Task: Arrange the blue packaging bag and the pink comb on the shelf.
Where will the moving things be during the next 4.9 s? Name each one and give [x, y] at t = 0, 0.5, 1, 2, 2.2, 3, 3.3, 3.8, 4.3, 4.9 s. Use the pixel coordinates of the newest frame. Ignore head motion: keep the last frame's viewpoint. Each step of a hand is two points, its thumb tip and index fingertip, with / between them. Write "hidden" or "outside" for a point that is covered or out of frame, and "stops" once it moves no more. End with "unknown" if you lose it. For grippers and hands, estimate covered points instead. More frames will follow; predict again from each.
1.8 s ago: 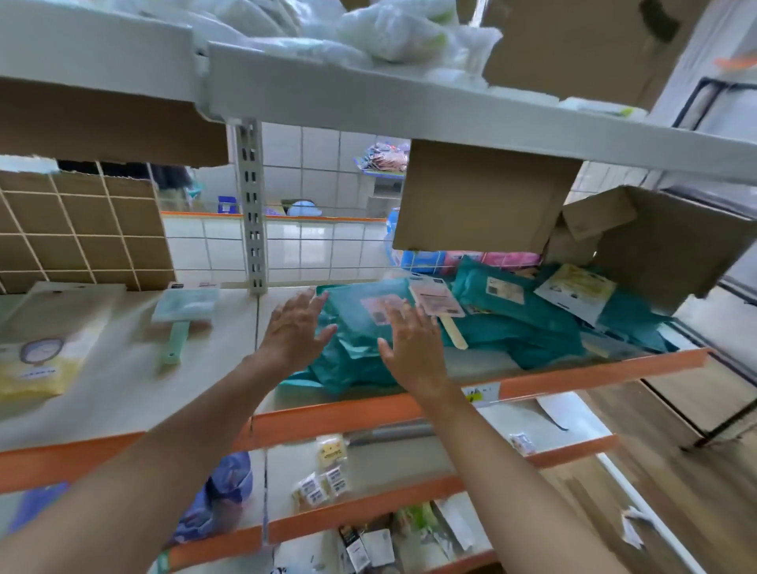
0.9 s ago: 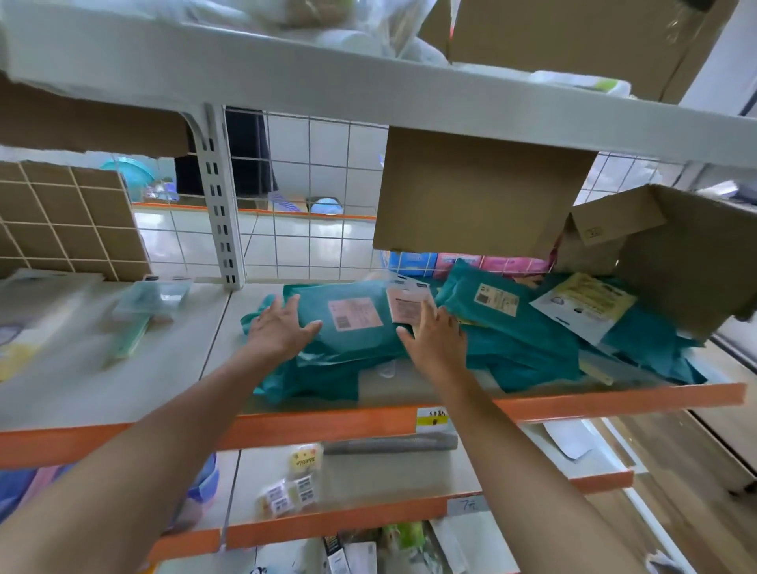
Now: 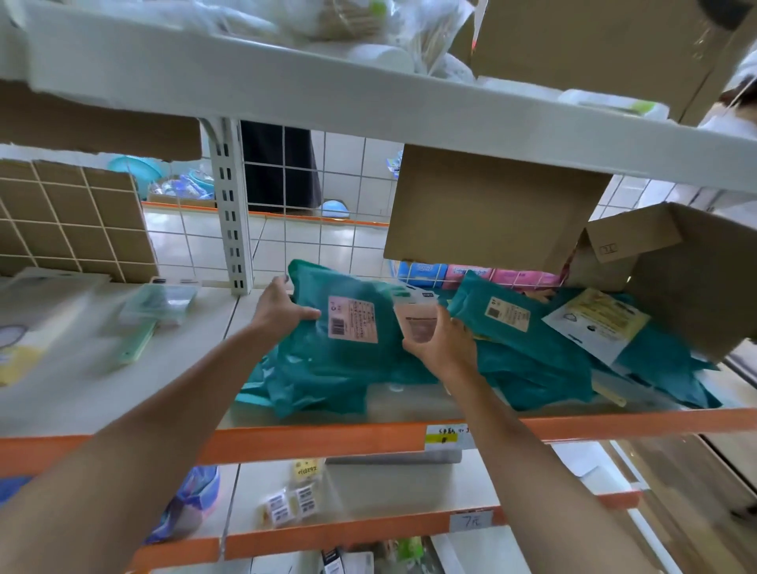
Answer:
teal packaging bag with orange-ring cartoon: [345, 320] [267, 324] [57, 286] outside outside outside outside outside outside outside
pink comb with cream handle: [418, 320] [399, 329] [302, 327] [176, 321] [179, 313] [138, 292] [186, 314] stops
left hand: [321, 312]/[290, 282] [229, 289]/[220, 280] [5, 222]/[10, 209] outside outside outside outside outside outside outside
right hand: [401, 338]/[437, 306] [377, 349]/[414, 312] [278, 365]/[314, 309] [113, 341]/[160, 305] [119, 329]/[166, 295] [25, 305]/[71, 263] outside outside outside outside

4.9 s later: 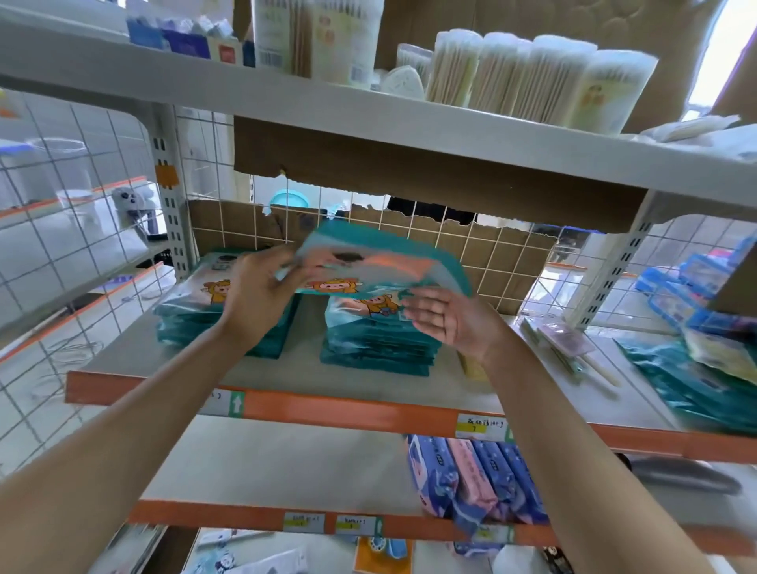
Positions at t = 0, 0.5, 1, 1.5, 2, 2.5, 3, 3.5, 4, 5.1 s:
teal packaging bag with orange-ring cartoon: [378, 263] [348, 279] [349, 265] [287, 272] [235, 267] [236, 284] stops
left hand: [324, 261]/[322, 252] [295, 263]/[301, 255] [294, 282]/[296, 257] [238, 278]/[237, 261] [186, 271]/[190, 266] [190, 270]/[186, 268] [235, 315]/[255, 289] [234, 303]/[251, 279] [231, 300]/[258, 283] [342, 314]/[354, 280]
right hand: [440, 274]/[411, 289] [379, 340]/[374, 319] [375, 301]/[377, 290] [371, 278]/[362, 280] [313, 314]/[309, 306] [285, 348]/[298, 326] [289, 351]/[302, 328] [290, 352]/[302, 327] [288, 353]/[302, 329] [368, 358]/[379, 330]

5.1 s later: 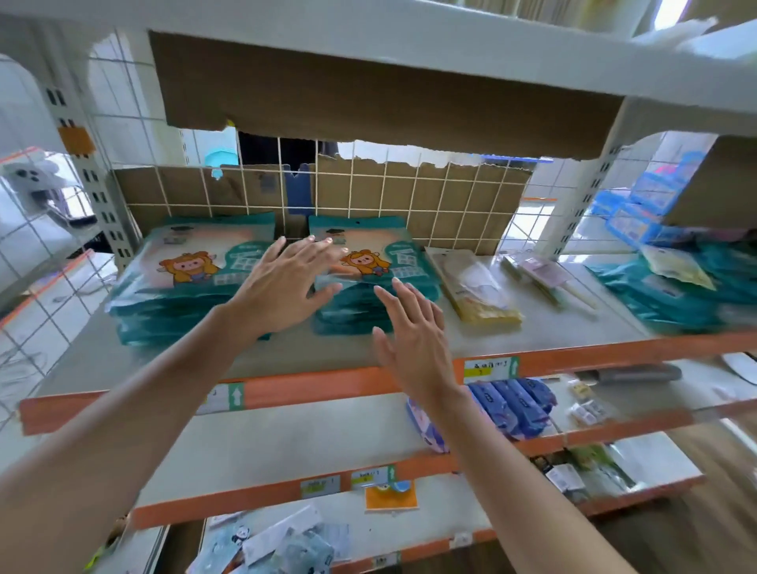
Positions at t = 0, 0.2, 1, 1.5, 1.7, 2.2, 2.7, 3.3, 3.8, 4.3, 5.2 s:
pink comb with cream handle: [548, 275] [548, 275] [548, 275] [548, 275] [548, 275] [548, 275] [550, 264] [561, 261] [549, 259] [540, 260] [532, 267]
left hand: [341, 282]/[346, 242] [418, 305]/[416, 265] [614, 314]/[616, 276] [602, 279]/[597, 250] [581, 282]/[570, 255] [559, 300]/[542, 274] [555, 299]/[533, 279] [596, 273]/[566, 271] [559, 271]/[555, 268] [560, 299]/[526, 282] [552, 303]/[527, 280]
right hand: [377, 324]/[381, 293] [455, 338]/[451, 299] [654, 341]/[661, 302] [635, 292]/[638, 259] [609, 291]/[607, 261] [573, 289]/[574, 274] [579, 284]/[574, 286] [588, 287]/[579, 293] [580, 303]/[580, 302] [559, 282]/[567, 289] [552, 283]/[555, 294]

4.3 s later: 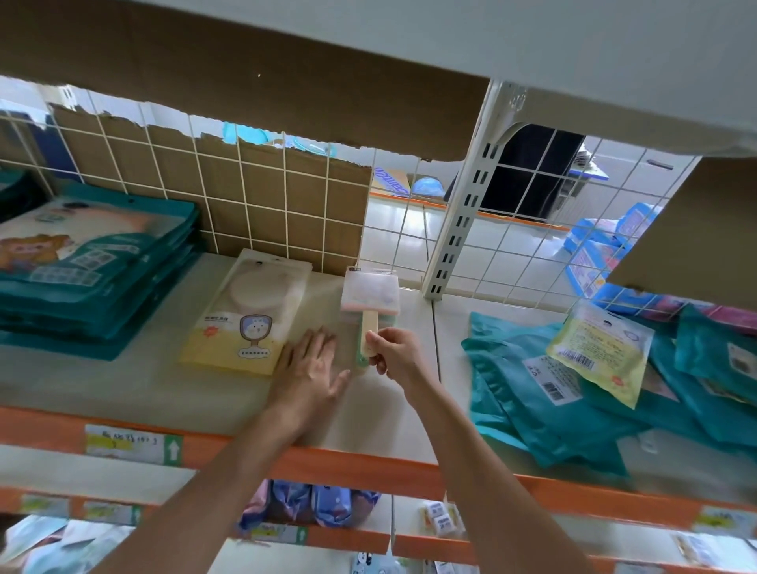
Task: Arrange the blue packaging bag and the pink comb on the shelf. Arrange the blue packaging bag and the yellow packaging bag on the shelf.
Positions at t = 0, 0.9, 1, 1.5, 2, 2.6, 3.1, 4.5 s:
yellow packaging bag: [602, 350] [602, 350] [602, 350] [602, 350] [602, 350] [602, 350] [614, 348] [561, 358]
left hand: [350, 359]/[333, 323] [347, 360]/[333, 320] [347, 360]/[333, 320] [351, 349]/[341, 306] [465, 368]/[461, 319] [577, 376]/[584, 332] [566, 370]/[595, 356] [527, 384]/[556, 368]
right hand: [368, 334]/[366, 347] [365, 332]/[373, 348] [365, 332]/[373, 348] [414, 344]/[427, 316] [522, 383]/[544, 344] [644, 410]/[656, 365] [670, 407]/[681, 361] [688, 413]/[714, 371]

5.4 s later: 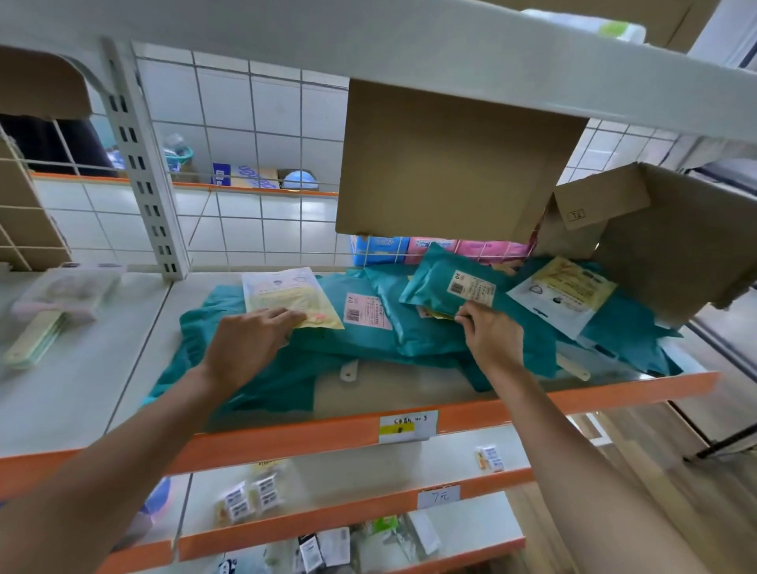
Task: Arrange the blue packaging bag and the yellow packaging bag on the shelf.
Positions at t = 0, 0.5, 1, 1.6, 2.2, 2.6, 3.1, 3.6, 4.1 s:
yellow packaging bag: [289, 299] [288, 299] [290, 299] [291, 301] [254, 293] [115, 293] outside outside outside
teal packaging bag with yellow-ring cartoon: [475, 295] [475, 295] [417, 308] [417, 307] [418, 292] [351, 301] [256, 335] [134, 360] outside
left hand: [286, 333]/[303, 317] [288, 334]/[303, 319] [289, 332]/[304, 317] [288, 333]/[302, 318] [236, 294]/[225, 294] [124, 226]/[122, 227] outside outside outside
right hand: [462, 313]/[466, 318] [477, 322]/[480, 325] [407, 337]/[410, 341] [450, 321]/[468, 314] [461, 302]/[476, 283] [400, 278]/[410, 272] [263, 272]/[248, 263] [105, 284]/[68, 273] outside

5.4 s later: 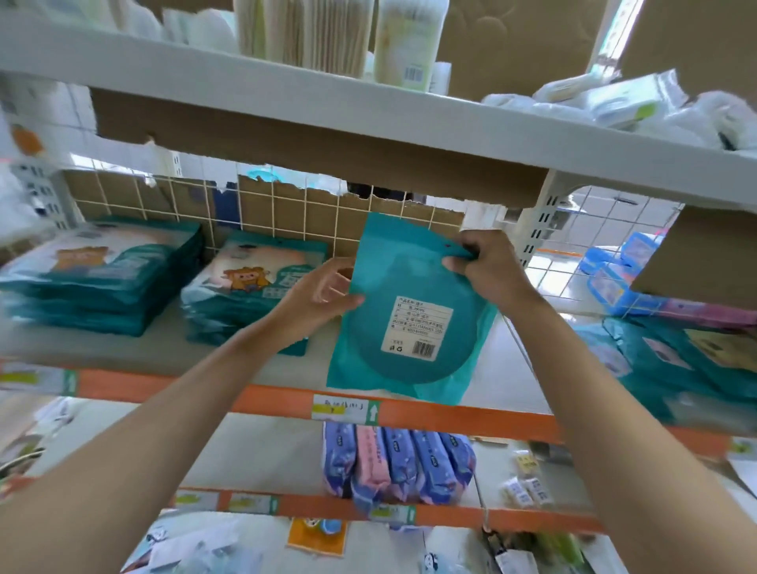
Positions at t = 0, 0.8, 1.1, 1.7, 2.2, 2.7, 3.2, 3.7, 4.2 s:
teal packaging bag with yellow-ring cartoon: [414, 311] [230, 253] [217, 241] [221, 242] [211, 233] [269, 233] [252, 246] [263, 267] [247, 262]
left hand: [374, 302]/[369, 264] [175, 233]/[178, 226] [158, 221]/[171, 216] [151, 212]/[163, 200] [193, 180]/[214, 165] [205, 231]/[197, 217] [207, 236]/[202, 223] [225, 241]/[221, 238] [214, 279]/[225, 255]
right hand: [442, 258]/[446, 259] [291, 228]/[315, 220] [245, 279]/[254, 265] [269, 254]/[276, 261] [253, 252]/[248, 238] [292, 258]/[305, 249] [298, 278]/[319, 264] [288, 309]/[321, 292] [286, 315]/[315, 291]

